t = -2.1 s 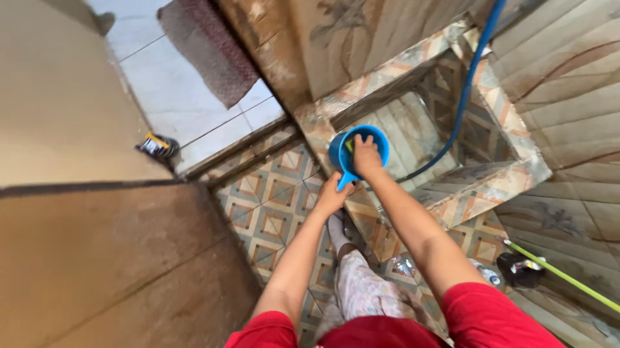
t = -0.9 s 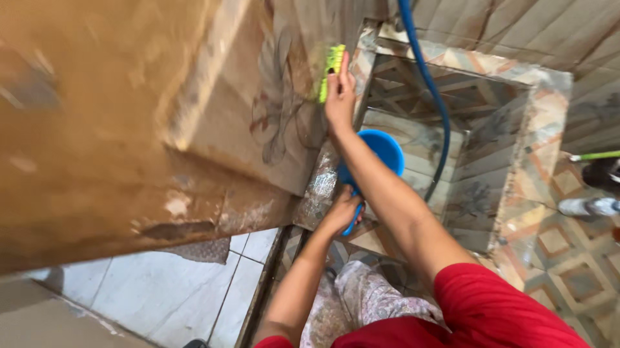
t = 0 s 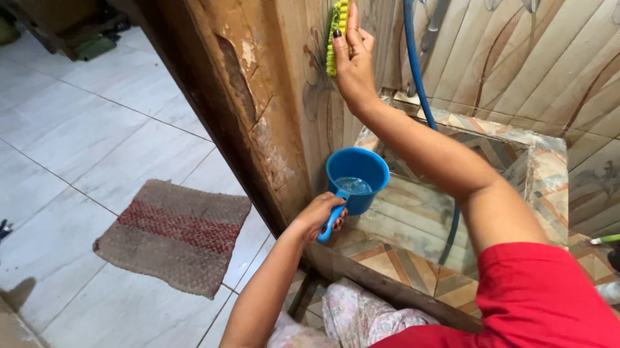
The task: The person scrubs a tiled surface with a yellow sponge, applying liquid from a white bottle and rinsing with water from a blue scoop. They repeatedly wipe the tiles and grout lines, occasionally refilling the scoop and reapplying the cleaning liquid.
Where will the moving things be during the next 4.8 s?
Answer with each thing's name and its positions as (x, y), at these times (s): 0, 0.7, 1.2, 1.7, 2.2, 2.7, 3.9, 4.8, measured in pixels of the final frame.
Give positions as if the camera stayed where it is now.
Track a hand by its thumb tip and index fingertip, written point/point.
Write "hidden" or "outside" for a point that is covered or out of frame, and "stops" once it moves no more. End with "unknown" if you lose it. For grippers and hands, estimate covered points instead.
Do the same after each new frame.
blue plastic water scoop: (355, 180) (352, 185) (350, 182) (344, 178) (347, 181) (345, 180) (321, 182) (339, 186)
yellow-green scrubbing sponge brush: (337, 36) (353, 93) (357, 102) (338, 102) (342, 67) (366, 73) (332, 16) (344, 125)
left hand: (343, 197)/(341, 204) (345, 210)/(342, 212) (343, 210)/(342, 211) (340, 208)/(339, 209) (337, 209)/(337, 210) (333, 207)/(333, 209) (311, 213)/(311, 216) (321, 218)/(320, 219)
right hand: (334, 35)/outside (354, 86)/(371, 74) (356, 94)/(370, 84) (339, 109)/(353, 93) (352, 60)/(373, 46) (361, 81)/(375, 68) (331, 20)/(343, 3) (344, 129)/(355, 114)

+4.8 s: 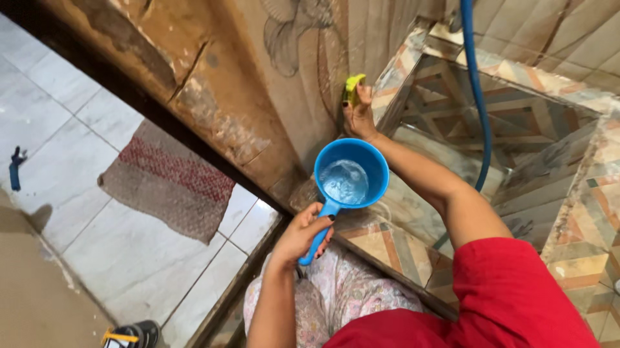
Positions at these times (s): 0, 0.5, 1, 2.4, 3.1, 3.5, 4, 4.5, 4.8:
blue plastic water scoop: (349, 178) (362, 187) (380, 200) (444, 178) (449, 191) (446, 189) (448, 189) (449, 187) (460, 178)
yellow-green scrubbing sponge brush: (353, 89) (377, 74) (348, 54) hidden (370, 105) (362, 160) (366, 152) (385, 132) (382, 135)
left hand: (328, 218)/(327, 218) (331, 228)/(335, 224) (341, 235)/(343, 226) (427, 214)/(426, 212) (434, 222)/(432, 222) (430, 216)/(431, 217) (433, 217)/(433, 219) (432, 219)/(433, 218) (429, 217)/(430, 212)
right hand: (352, 94)/(367, 74) (375, 85)/(380, 77) (364, 69)/(365, 67) (359, 96)/(359, 97) (364, 112)/(369, 121) (374, 153)/(367, 169) (370, 143)/(365, 162) (394, 130)/(383, 150) (394, 128)/(384, 150)

